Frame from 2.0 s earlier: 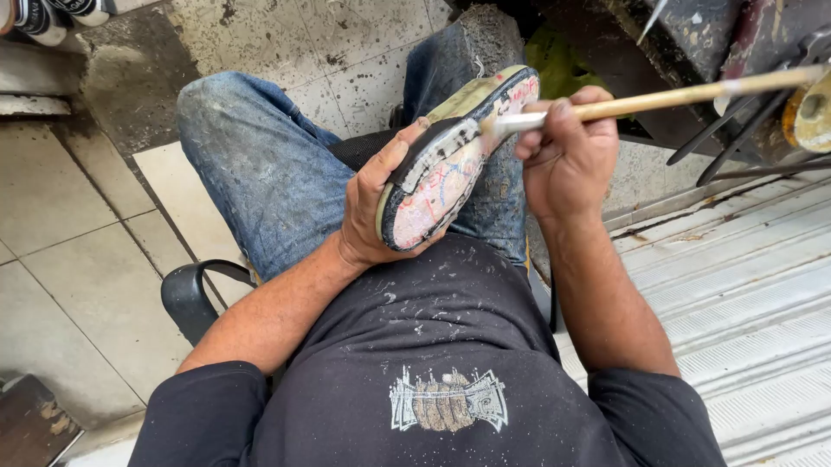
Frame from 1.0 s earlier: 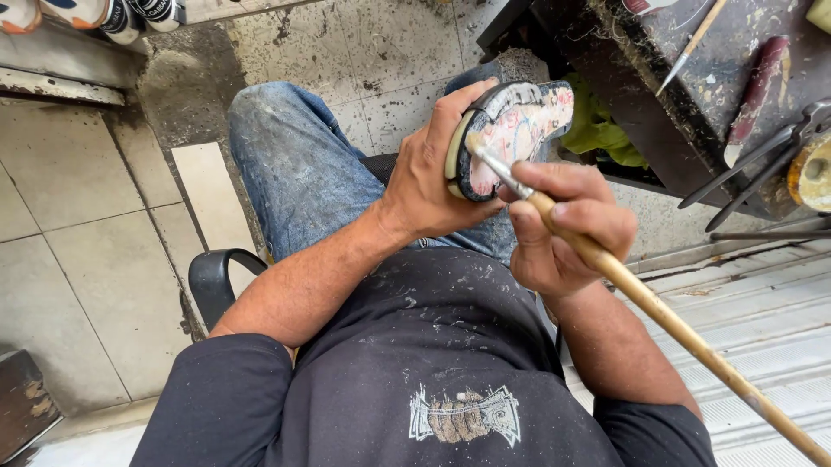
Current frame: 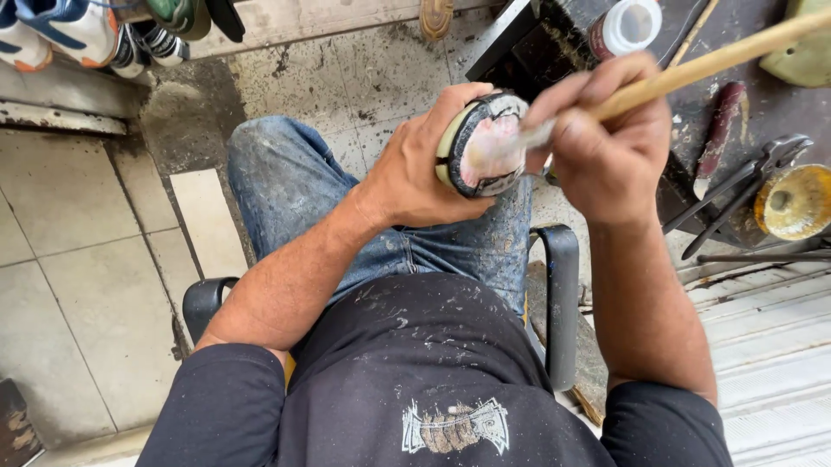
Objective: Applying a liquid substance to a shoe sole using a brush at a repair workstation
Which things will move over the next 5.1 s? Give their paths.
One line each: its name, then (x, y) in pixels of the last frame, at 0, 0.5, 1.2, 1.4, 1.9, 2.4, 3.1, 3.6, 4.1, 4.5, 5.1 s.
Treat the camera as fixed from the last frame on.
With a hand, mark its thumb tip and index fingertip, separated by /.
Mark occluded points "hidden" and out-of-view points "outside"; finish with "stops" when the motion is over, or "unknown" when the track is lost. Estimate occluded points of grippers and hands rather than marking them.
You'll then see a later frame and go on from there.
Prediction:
black sandal on a yellow-green shoe last: (484, 144) (504, 142) (433, 267) (421, 259) (391, 258) (413, 247) (412, 256) (399, 250) (400, 246) (385, 242) (365, 244)
long wooden-handled brush: (662, 84) (725, 123) (662, 184) (652, 153) (611, 113) (560, 161) (574, 223) (551, 164) (558, 119) (487, 195) (520, 323)
left hand: (489, 199)/(489, 92) (491, 189)/(519, 79) (400, 282)/(463, 244) (385, 276)/(429, 240) (352, 282)/(419, 245) (378, 265)/(424, 233) (398, 261)/(443, 232) (365, 266)/(418, 239) (360, 267)/(408, 236) (345, 233)/(395, 196) (322, 226)/(369, 195)
right hand: (562, 123)/(597, 105) (590, 122)/(635, 111) (550, 176)/(627, 156) (539, 134)/(599, 131) (484, 141)/(540, 119) (459, 179)/(493, 159) (443, 214)/(467, 219) (444, 222)/(444, 214) (467, 163)/(494, 149) (422, 237)/(438, 224) (437, 348)/(460, 346)

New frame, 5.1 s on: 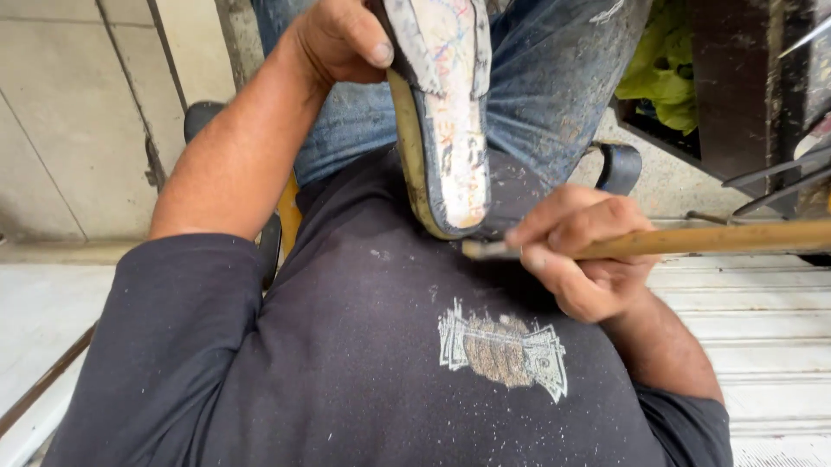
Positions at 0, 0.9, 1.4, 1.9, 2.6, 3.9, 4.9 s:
black sandal on a yellow-green shoe last: (444, 101) outside outside outside outside (583, 9) (586, 36)
long wooden-handled brush: (656, 241) outside outside outside outside outside outside
left hand: (398, 60)/(467, 32) outside outside outside outside outside outside
right hand: (529, 245)/(561, 249) outside outside outside outside outside outside

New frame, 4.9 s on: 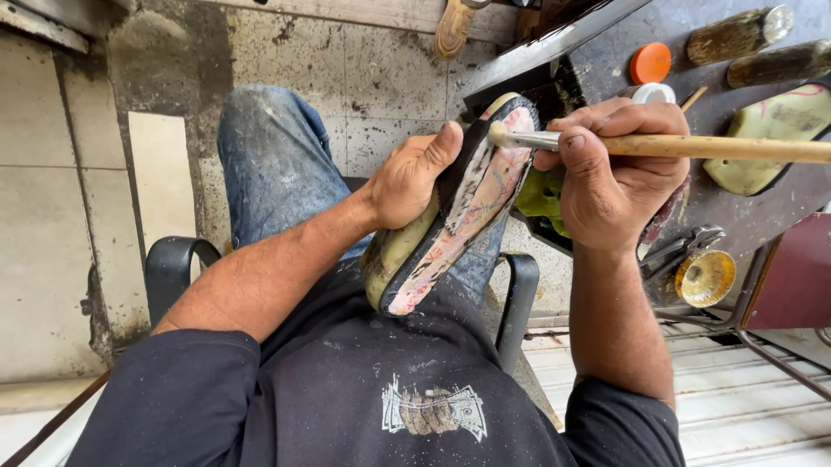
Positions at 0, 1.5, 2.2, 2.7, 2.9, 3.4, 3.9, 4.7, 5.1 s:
black sandal on a yellow-green shoe last: (452, 208) (459, 211) (457, 189) (450, 233) (443, 242) (440, 248) (441, 250) (426, 241) (420, 244)
long wooden-handled brush: (669, 145) (674, 156) (585, 311) (586, 263) (572, 269) (576, 308) (580, 319) (529, 347) (511, 276)
left hand: (453, 126)/(431, 169) (465, 135)/(434, 174) (440, 99)/(455, 156) (449, 149)/(440, 192) (441, 165)/(442, 210) (443, 171)/(421, 204) (445, 175)/(419, 208) (413, 174)/(427, 212) (396, 172)/(429, 175)
right hand: (576, 129)/(609, 131) (583, 135)/(626, 136) (469, 271)/(492, 275) (507, 249)/(517, 253) (484, 261)/(498, 261) (476, 263)/(485, 271) (474, 270)/(480, 283) (432, 343)/(446, 343) (452, 269)/(467, 272)

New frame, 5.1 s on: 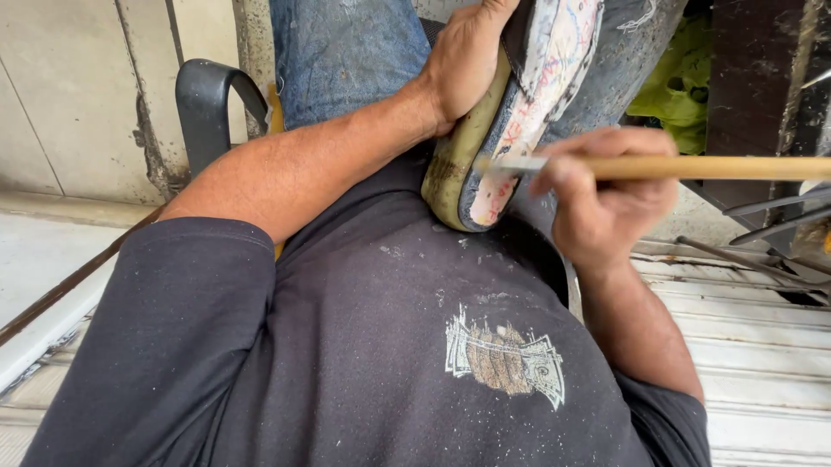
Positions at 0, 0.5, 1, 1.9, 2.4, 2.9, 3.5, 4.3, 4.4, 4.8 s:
black sandal on a yellow-green shoe last: (513, 106) (519, 107) (519, 113) (506, 108) (508, 70) outside (558, 3) (505, 22) (509, 25) (522, 14)
long wooden-handled brush: (662, 167) (679, 213) (667, 209) (653, 198) (739, 234) outside outside (786, 191) (826, 176) (780, 206)
left hand: outside outside/(506, 51) outside/(527, 58) outside/(537, 11) outside/(536, 23) (580, 60)/outside (553, 69)/outside (494, 97)/(514, 54) (500, 101)/(519, 59) (515, 104)/(530, 64)
right hand: (566, 145)/(591, 151) (561, 171)/(587, 183) (546, 209)/(563, 212) (563, 170)/(595, 170) (654, 195)/(680, 212) (766, 113)/(795, 137) (774, 50)/(803, 62) (685, 104)/(681, 138) (754, 86)/(764, 106) (665, 112)/(684, 133)

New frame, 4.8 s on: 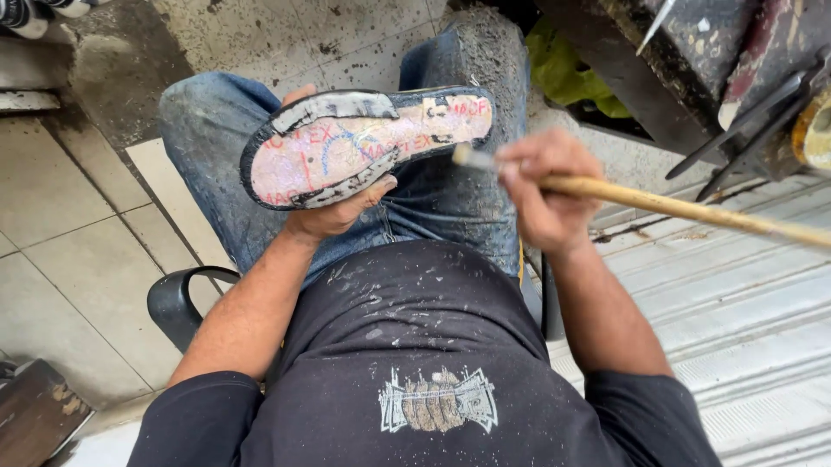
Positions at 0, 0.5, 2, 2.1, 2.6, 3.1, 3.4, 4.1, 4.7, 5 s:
black sandal on a yellow-green shoe last: (361, 143) (369, 157) (415, 229) (413, 227) (417, 224) (403, 228) (405, 222) (402, 219) (385, 212) (343, 148)
long wooden-handled brush: (649, 202) (648, 241) (571, 211) (564, 282) (558, 283) (575, 280) (576, 282) (519, 273) (618, 188) (764, 233)
left hand: (397, 205)/(391, 171) (343, 209)/(381, 146) (356, 196)/(425, 150) (356, 190)/(424, 148) (366, 179)/(418, 142) (376, 175)/(419, 146) (374, 174)/(416, 143) (350, 177)/(402, 141) (325, 179)/(394, 147) (292, 125)/(342, 105)
right hand: (505, 165)/(528, 177) (584, 223)/(629, 212) (451, 196)/(476, 211) (426, 269)/(440, 273) (420, 259)/(433, 277) (430, 253)/(437, 265) (424, 281)/(448, 287) (409, 270)/(426, 271) (469, 196)/(502, 209) (511, 263)/(517, 254)

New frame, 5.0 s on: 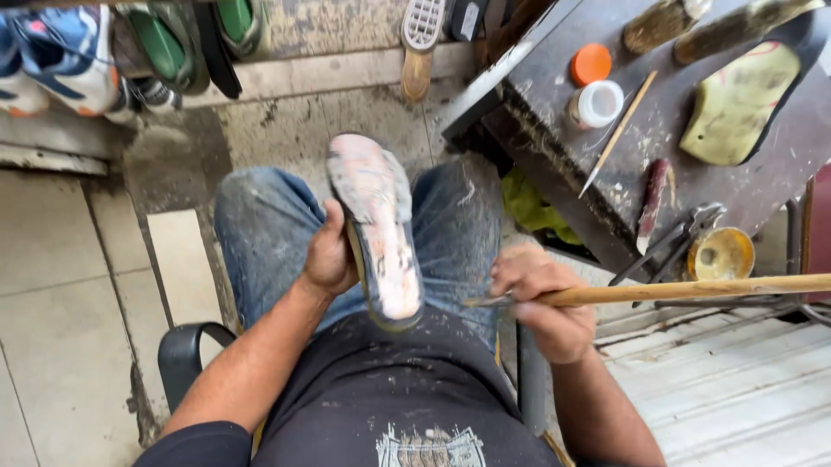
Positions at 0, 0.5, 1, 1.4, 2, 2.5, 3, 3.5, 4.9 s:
black sandal on a yellow-green shoe last: (377, 230) (374, 174) (370, 48) (358, 43) (376, 20) stops
long wooden-handled brush: (656, 291) (627, 261) (707, 306) (726, 271) (731, 314) (811, 219) (809, 107) outside (765, 265)
black sandal on a yellow-green shoe last: (749, 97) (749, 97) (749, 97) (749, 97) (749, 97) (749, 97) (765, 85) outside (461, 249)
left hand: (346, 208)/(382, 200) (367, 162)/(365, 146) (345, 20)/(345, 18) (330, 16)/(317, 12) (598, 139)/(614, 61) (606, 122)/(619, 72) (592, 135)/(607, 53) (482, 199)/(470, 136) (592, 128)/(596, 73)
right hand: (505, 310)/(510, 304) (503, 296)/(511, 293) (629, 290)/(621, 283) (694, 260)/(658, 247) (640, 272)/(617, 266) (786, 191)/(767, 182) (743, 109)/(770, 117) (806, 141)/(798, 119) (694, 201)/(698, 195)

